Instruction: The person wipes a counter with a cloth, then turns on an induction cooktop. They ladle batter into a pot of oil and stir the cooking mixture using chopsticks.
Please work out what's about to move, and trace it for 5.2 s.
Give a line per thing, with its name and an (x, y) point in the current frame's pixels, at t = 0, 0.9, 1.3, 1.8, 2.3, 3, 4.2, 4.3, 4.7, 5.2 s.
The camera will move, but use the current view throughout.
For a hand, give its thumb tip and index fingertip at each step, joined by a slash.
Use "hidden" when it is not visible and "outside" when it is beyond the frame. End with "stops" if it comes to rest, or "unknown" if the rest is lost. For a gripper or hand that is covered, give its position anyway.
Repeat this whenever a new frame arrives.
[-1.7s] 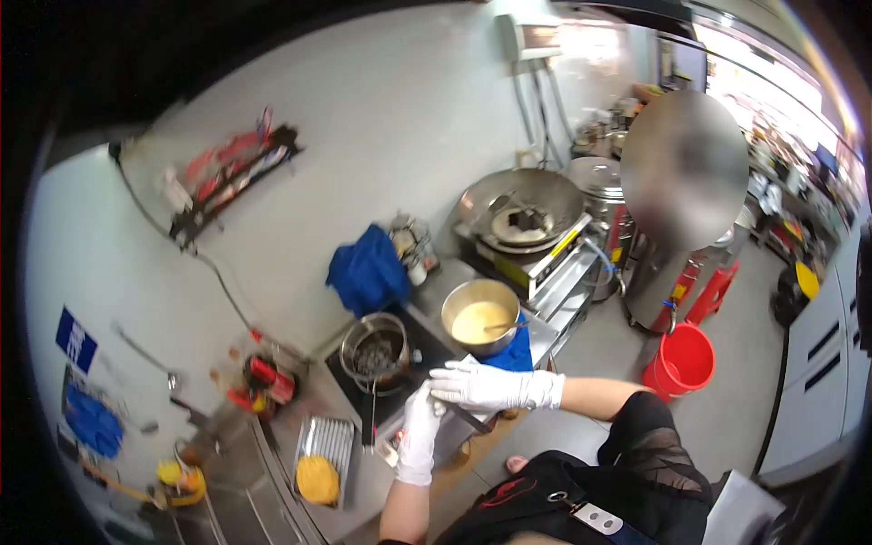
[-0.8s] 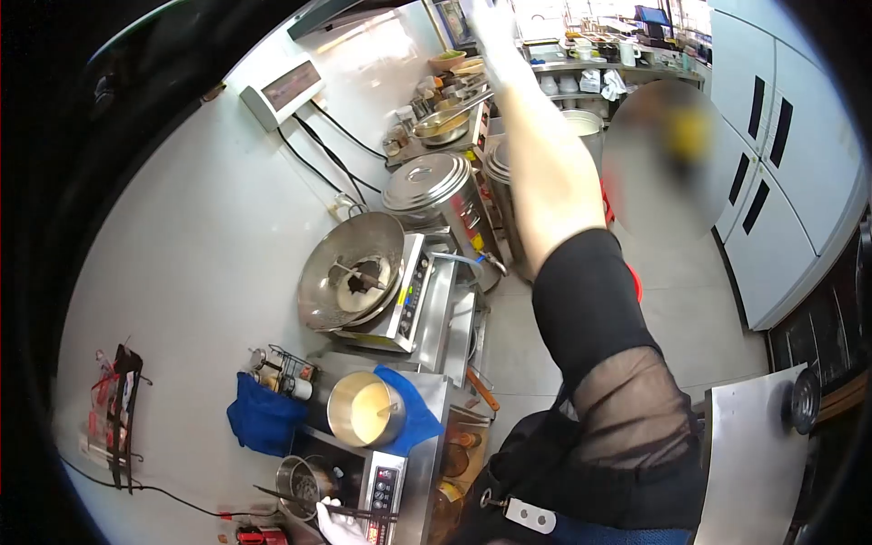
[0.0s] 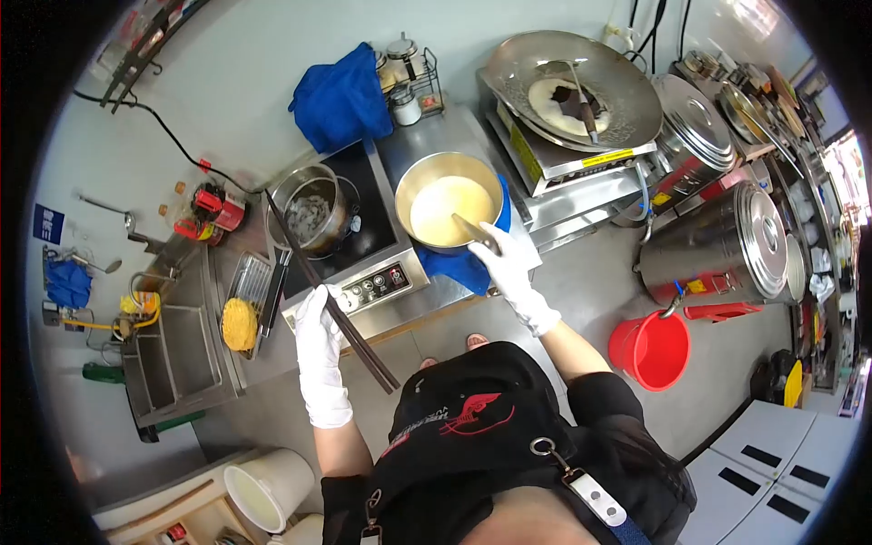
long dark chopsticks: (328, 300) (325, 285) (321, 286) (316, 284) (309, 291) (298, 309) (263, 321) (261, 324) (251, 333) (246, 341)
metal ladle: (471, 229) (466, 212) (463, 199) (479, 198) (486, 201) (516, 228) (399, 155) (358, 147) (298, 156) (287, 168)
left hand: (321, 289)/(333, 292) (323, 282)/(337, 286) (319, 283)/(334, 287) (315, 282)/(328, 287) (310, 291)/(322, 297) (298, 306)/(308, 316) (267, 324)/(274, 335) (265, 327)/(272, 337) (255, 336)/(265, 347) (249, 342)/(259, 352)
right hand: (473, 248)/(485, 221) (468, 229)/(467, 224) (464, 211)/(461, 207) (495, 170)/(493, 179) (507, 178)/(502, 185) (542, 209)/(535, 216) (381, 107)/(388, 122) (325, 103)/(333, 118) (259, 134)/(266, 142) (246, 156)/(256, 161)

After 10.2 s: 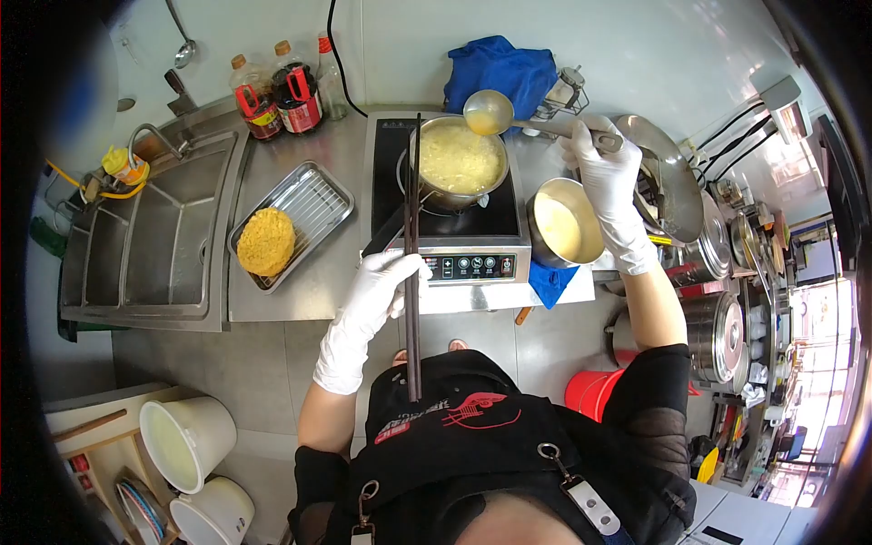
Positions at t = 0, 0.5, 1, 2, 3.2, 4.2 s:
long dark chopsticks: (411, 255) (410, 255) (405, 255) (418, 240) (402, 212) (399, 215)
metal ladle: (537, 125) (534, 120) (536, 129) (527, 114) (512, 116) (504, 128)
left hand: (418, 259)/(424, 274) (415, 260)/(422, 275) (412, 261)/(417, 276) (424, 242)/(432, 257) (407, 216)/(412, 235) (406, 221)/(410, 239)
right hand: (573, 125)/(570, 124) (563, 123)/(562, 123) (559, 135)/(561, 132) (544, 131)/(548, 126) (528, 148)/(532, 141) (521, 183)/(517, 161)

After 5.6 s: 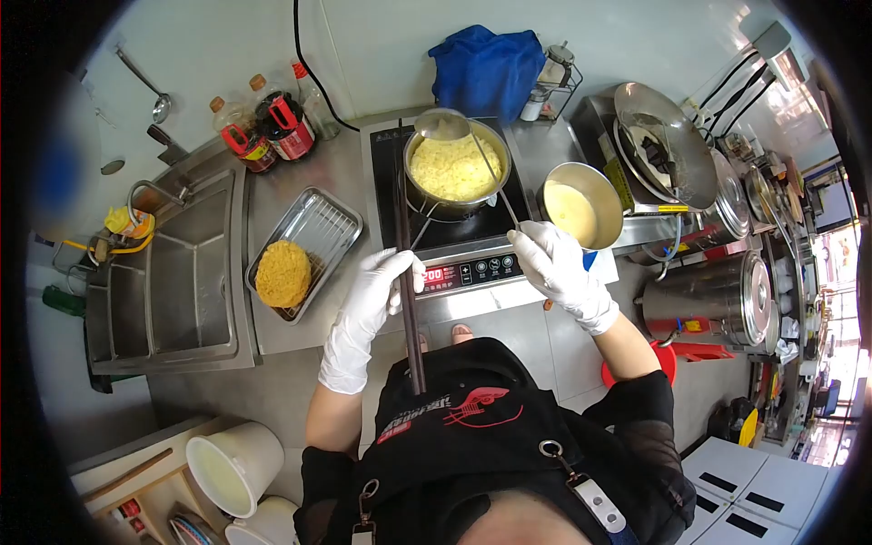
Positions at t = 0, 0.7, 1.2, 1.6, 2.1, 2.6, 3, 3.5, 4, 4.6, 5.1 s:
long dark chopsticks: (405, 253) (418, 247) (450, 250) (453, 241) (524, 243) (559, 241) (621, 248) (579, 209) (567, 202) (567, 199) (535, 182)
metal ladle: (490, 170) (603, 191) (603, 221) (593, 236) stops
left hand: (408, 253)/(418, 271) (424, 248)/(434, 265) (453, 254)/(464, 266) (457, 249)/(468, 262) (522, 235)/(538, 250) (548, 247)/(561, 245) (407, 269)/(421, 260) (328, 288)/(339, 279) (338, 294)/(348, 288) (339, 297)/(348, 290) (332, 300)/(341, 293)
right hand: (518, 256)/(509, 235) (648, 233)/(640, 225) (608, 243)/(609, 238) (616, 244)/(617, 240) (552, 304)/(576, 271) (593, 277)/(580, 260) (642, 273)/(635, 256) (632, 252)/(622, 239) (630, 242)/(614, 230) (623, 230)/(610, 218) (582, 194)/(572, 187)

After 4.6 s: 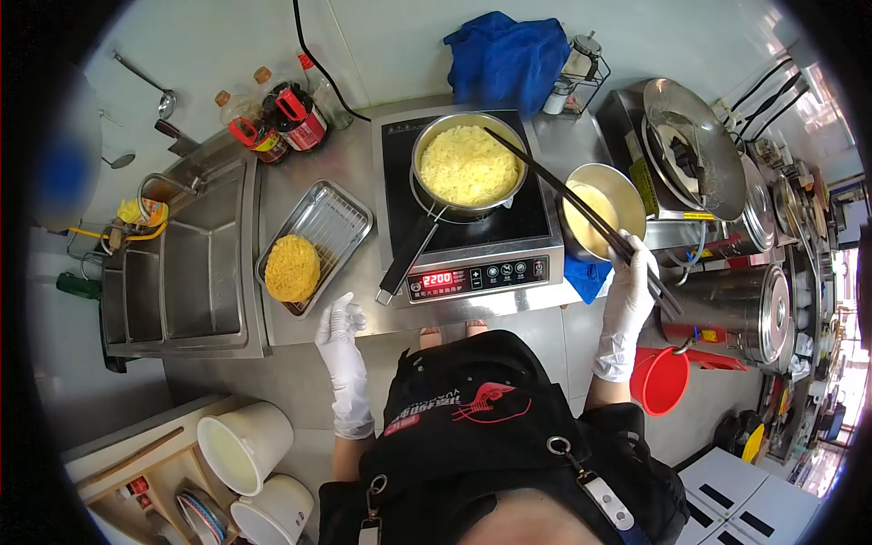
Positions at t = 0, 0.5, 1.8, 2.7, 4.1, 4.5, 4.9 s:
long dark chopsticks: (586, 213) (552, 192) (557, 194) (557, 237) (493, 263) (535, 250) (560, 206)
left hand: (340, 306)/(350, 298) (334, 308)/(343, 300) (331, 300)/(340, 293) (331, 287)/(341, 281) (315, 277)/(326, 272) unknown
right hand: (644, 253)/(631, 237) (603, 209)/(592, 199) (605, 214)/(593, 204) (565, 271)/(568, 254) (491, 289)/(488, 267) (548, 275)/(553, 258) (630, 227)/(620, 218)

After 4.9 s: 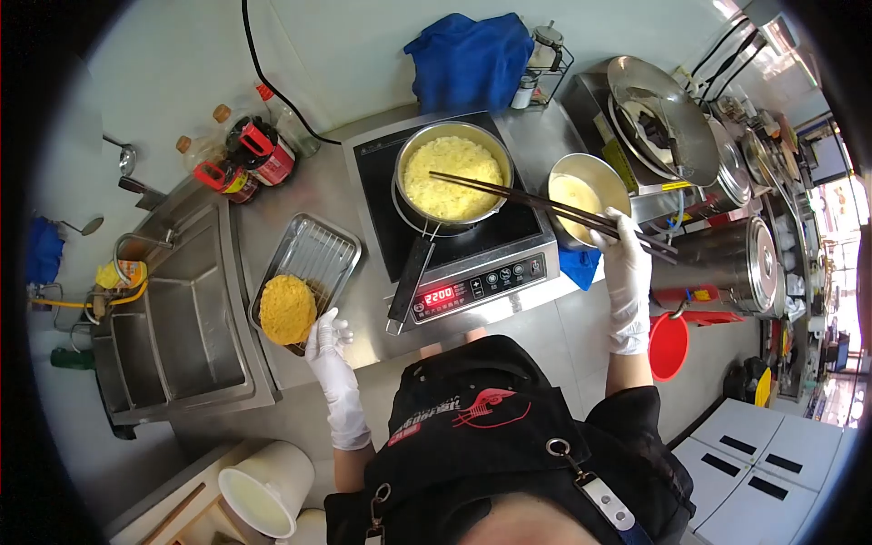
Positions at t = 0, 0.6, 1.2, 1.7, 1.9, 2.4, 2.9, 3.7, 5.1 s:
long dark chopsticks: (555, 207) (539, 186) (554, 174) (555, 160) (557, 151) (563, 133) (564, 205) (566, 256) (522, 250)
left hand: (326, 320)/(335, 313) (342, 338)/(348, 327) (344, 339)/(350, 329) (341, 339)/(346, 328) (338, 343)/(342, 333) (332, 353)/(337, 342) (331, 338)/(338, 327) (371, 312)/(375, 298) (354, 321)/(358, 309)
right hand: (626, 219)/(614, 210) (589, 175)/(579, 173) (611, 153)/(600, 154) (605, 129)/(596, 133) (607, 111)/(598, 117) (609, 93)/(598, 97) (614, 232)/(608, 218) (587, 296)/(588, 279) (526, 281)/(524, 266)

